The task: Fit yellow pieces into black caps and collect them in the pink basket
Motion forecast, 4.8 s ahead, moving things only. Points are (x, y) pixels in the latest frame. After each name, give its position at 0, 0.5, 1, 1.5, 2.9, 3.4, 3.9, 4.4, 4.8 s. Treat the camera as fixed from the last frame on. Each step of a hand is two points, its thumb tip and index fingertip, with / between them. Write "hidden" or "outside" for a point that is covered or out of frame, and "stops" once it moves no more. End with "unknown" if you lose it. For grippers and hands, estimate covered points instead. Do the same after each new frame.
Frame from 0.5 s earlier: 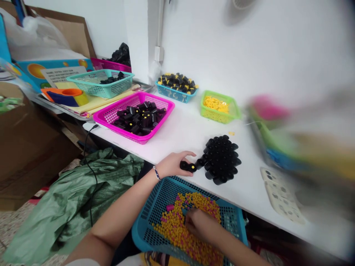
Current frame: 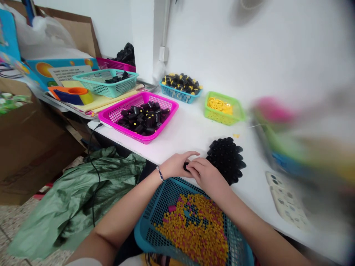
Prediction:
small bunch of black caps: hidden hidden hidden hidden hidden hidden (215, 170) (198, 167) (198, 166)
left hand: (194, 175)/(199, 155) (194, 176)/(199, 156) (192, 175)/(199, 156) (193, 176)/(199, 157) (192, 165)/(196, 149) (203, 159)/(209, 135) (220, 187)/(221, 151) (199, 183)/(207, 152) (201, 182)/(200, 149)
right hand: (191, 167)/(187, 168) (190, 167)/(187, 168) (193, 172)/(186, 168) (195, 171)/(189, 162) (197, 184)/(197, 167) (218, 215)/(209, 208) (225, 186)/(225, 180) (209, 176)/(206, 168) (208, 232)/(201, 215)

